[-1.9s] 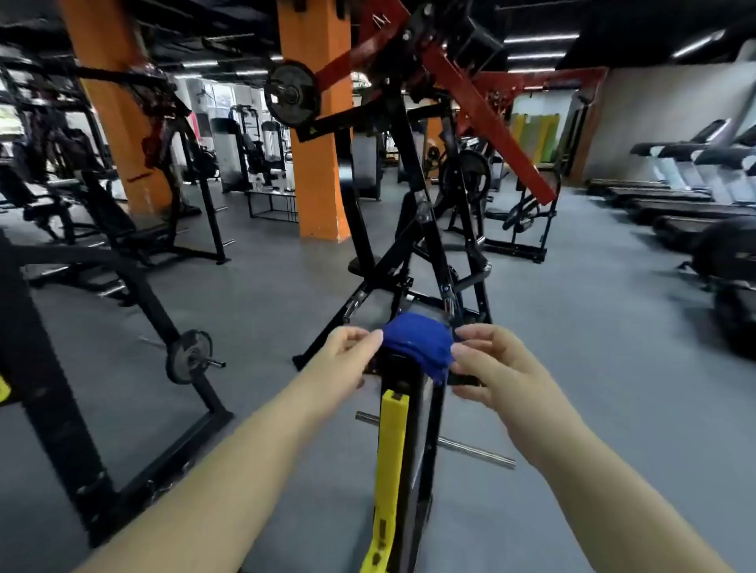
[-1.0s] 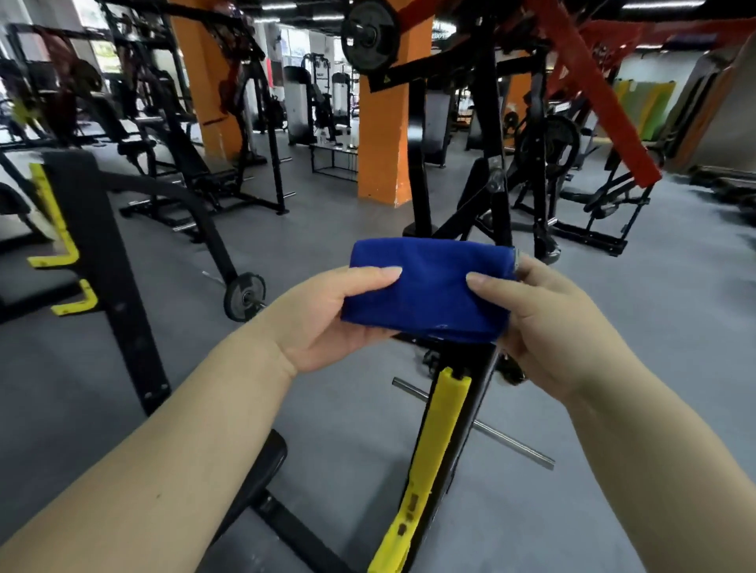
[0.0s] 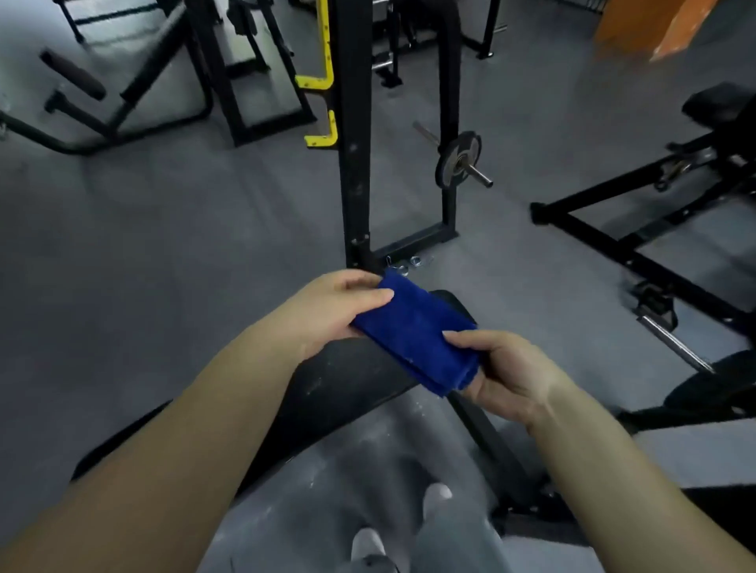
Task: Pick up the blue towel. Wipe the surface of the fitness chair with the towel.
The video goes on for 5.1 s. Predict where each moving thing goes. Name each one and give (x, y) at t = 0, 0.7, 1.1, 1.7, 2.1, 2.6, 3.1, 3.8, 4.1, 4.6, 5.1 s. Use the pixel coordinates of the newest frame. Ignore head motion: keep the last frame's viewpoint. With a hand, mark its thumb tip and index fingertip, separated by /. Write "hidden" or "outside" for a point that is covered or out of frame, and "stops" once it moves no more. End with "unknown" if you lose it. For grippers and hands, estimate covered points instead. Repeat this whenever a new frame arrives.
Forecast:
folded blue towel: (416, 332) (438, 342) (449, 326) (427, 309) (426, 304) (440, 293) (441, 292) (447, 292) (449, 292) (447, 290) (457, 302)
left hand: (392, 292)/(394, 285) (403, 332)/(399, 313) (398, 328)/(388, 310) (391, 326)/(383, 312) stops
right hand: (442, 341)/(414, 327) (440, 343)/(438, 333) (453, 327)/(450, 315) (431, 313)/(431, 303) (424, 313)/(423, 298) (441, 303)/(439, 291) (412, 292)/(410, 297) (433, 288)/(435, 291) (421, 287)/(423, 292) (444, 295)/(438, 286) (458, 312)/(453, 300)

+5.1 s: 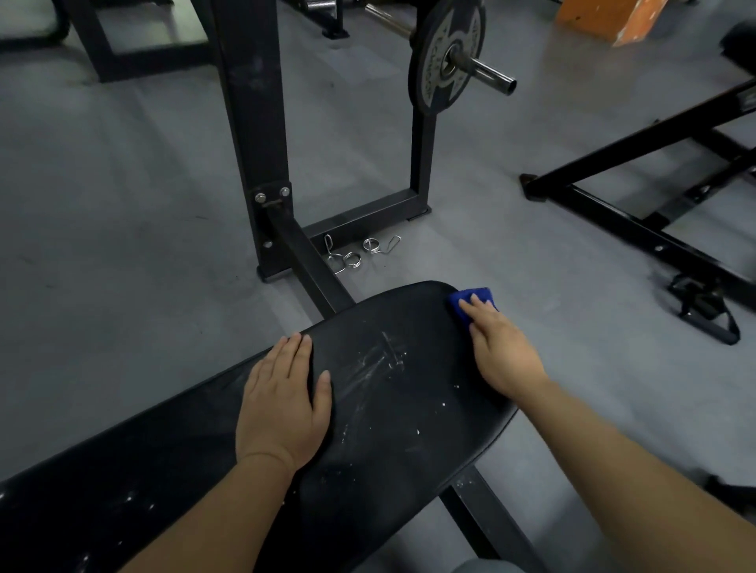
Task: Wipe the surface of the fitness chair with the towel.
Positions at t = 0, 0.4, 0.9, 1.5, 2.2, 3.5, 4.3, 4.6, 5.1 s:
folded blue towel: (472, 304) (441, 339) (449, 360) (459, 383) (519, 386) (455, 490) (491, 455) (436, 507) (419, 502)
left hand: (324, 371)/(304, 336) (323, 371)/(304, 336) (322, 372)/(304, 337) (323, 373)/(303, 339) (321, 375)/(301, 342) (324, 380)/(306, 341) (336, 437)/(329, 375) (286, 510)/(265, 433) (270, 499)/(254, 435)
right hand: (477, 326)/(463, 300) (445, 368)/(419, 335) (441, 392)/(422, 361) (483, 420)/(450, 391) (515, 407)/(526, 372) (457, 502)/(484, 475) (465, 466)/(499, 435) (397, 522)/(440, 481) (387, 531)/(407, 476)

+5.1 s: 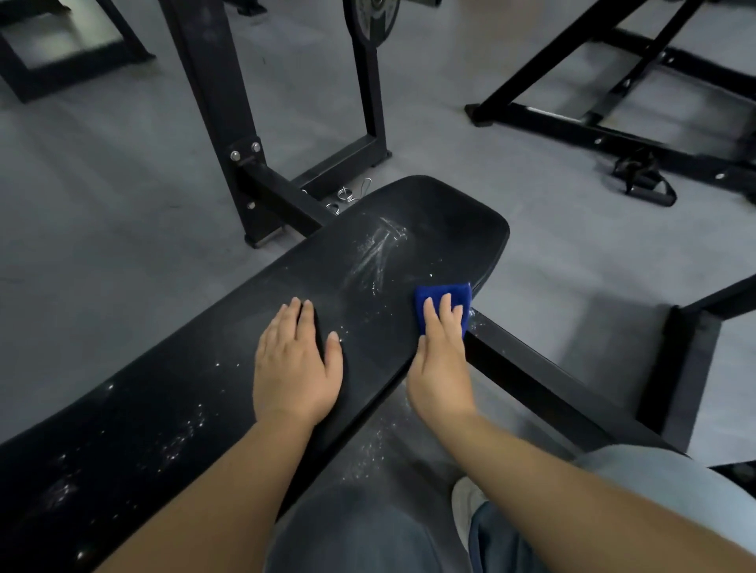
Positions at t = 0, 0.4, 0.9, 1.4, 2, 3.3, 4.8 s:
folded blue towel: (444, 306) (452, 284) (449, 264) (435, 249) (395, 244) (361, 198) (364, 192)
left hand: (331, 330)/(303, 298) (329, 331)/(304, 299) (328, 330)/(304, 298) (327, 329)/(304, 298) (327, 329)/(303, 296) (280, 297)/(260, 266) (278, 291)/(257, 264)
right hand: (426, 333)/(431, 293) (430, 315)/(420, 271) (420, 290)/(409, 251) (418, 270)/(410, 235) (368, 259)/(372, 228) (366, 215)/(354, 192) (311, 224)/(319, 223)

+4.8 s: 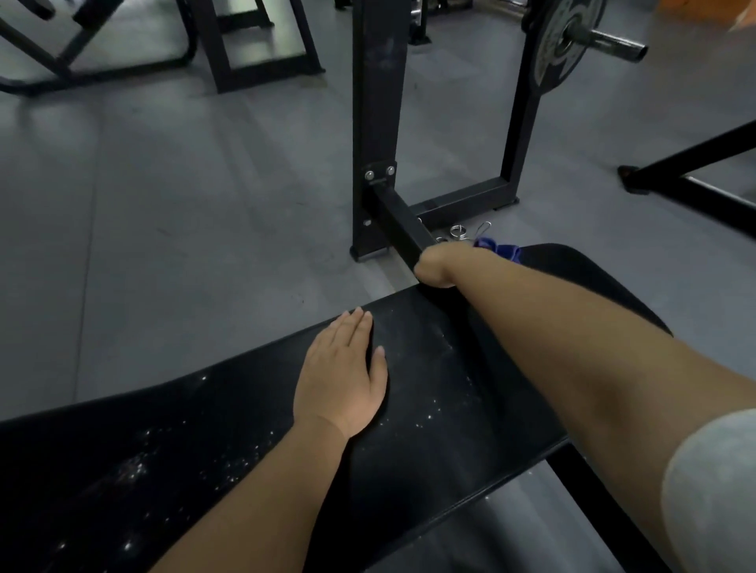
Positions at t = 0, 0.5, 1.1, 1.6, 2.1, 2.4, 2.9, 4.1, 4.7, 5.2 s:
folded blue towel: (496, 250) (499, 276) (440, 265) (474, 257) (454, 281) (443, 296) (530, 312) (509, 363) (511, 370) (492, 392)
left hand: (381, 340)/(368, 302) (378, 338)/(366, 301) (378, 340)/(366, 303) (377, 343)/(363, 306) (374, 341)/(361, 309) (377, 344)/(364, 310) (378, 348)/(371, 314) (376, 348)/(371, 315) (392, 355)/(386, 312) (378, 440)/(354, 392)
right hand: (429, 269)/(435, 268) (467, 259)/(484, 273) (450, 255)/(453, 268) (486, 265)/(478, 256) (462, 298)/(457, 278) (431, 310)/(436, 292) (502, 313)/(512, 306) (485, 382)/(491, 358) (510, 405)/(512, 370) (490, 427)/(496, 386)

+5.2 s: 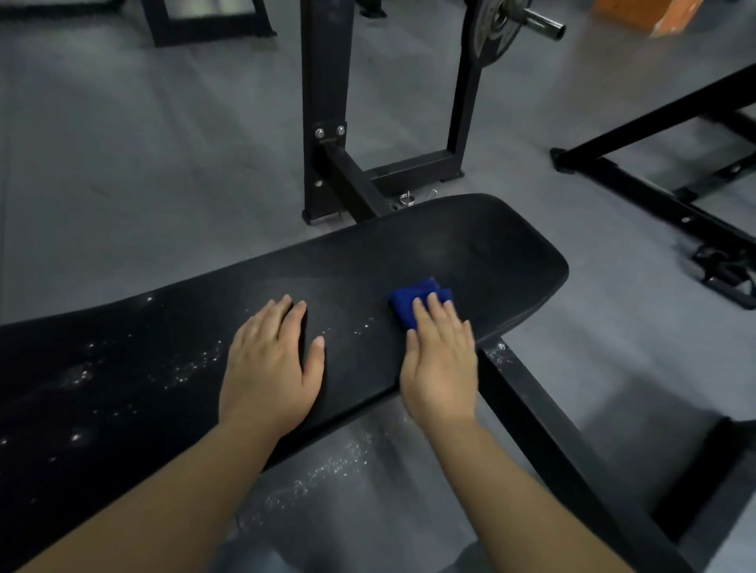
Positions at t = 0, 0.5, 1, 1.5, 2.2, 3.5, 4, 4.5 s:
folded blue towel: (419, 302) (411, 315) (444, 325) (448, 348) (434, 339) (378, 303) (365, 274) (366, 251)
left hand: (318, 338)/(298, 306) (312, 340)/(298, 308) (313, 339)/(297, 307) (314, 339)/(297, 306) (302, 336)/(287, 305) (200, 363)/(168, 323) (189, 355)/(168, 316) (192, 354)/(171, 315)
right hand: (416, 329)/(423, 299) (412, 347)/(416, 318) (433, 350)/(447, 321) (418, 375)/(449, 350) (411, 365)/(432, 337) (357, 321)/(369, 285) (335, 282)/(354, 256) (328, 259)/(356, 236)

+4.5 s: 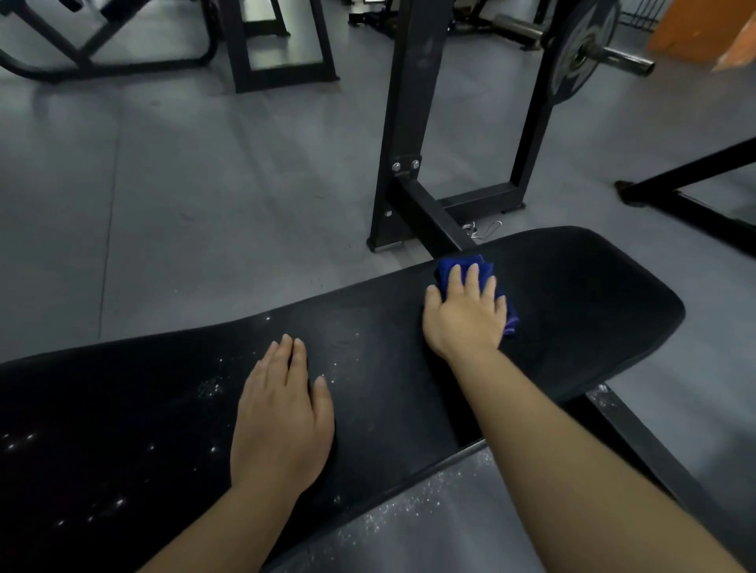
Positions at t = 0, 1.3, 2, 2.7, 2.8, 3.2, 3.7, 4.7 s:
folded blue towel: (471, 281) hidden (278, 305) (377, 271) (426, 267) (259, 320) (268, 326) (411, 326)
left hand: (320, 375)/(296, 335) (317, 374)/(294, 330) (316, 376)/(294, 330) (300, 362)/(286, 326) (234, 345)/(247, 319) (144, 356)/(137, 330) (148, 360)/(154, 332) (155, 361)/(165, 333)
right hand: (435, 288)/(458, 265) (325, 277)/(328, 284) (287, 289)/(290, 302) (385, 284)/(379, 270) (423, 287)/(423, 275) (266, 349)/(246, 312) (261, 366)/(248, 315) (408, 360)/(402, 330)

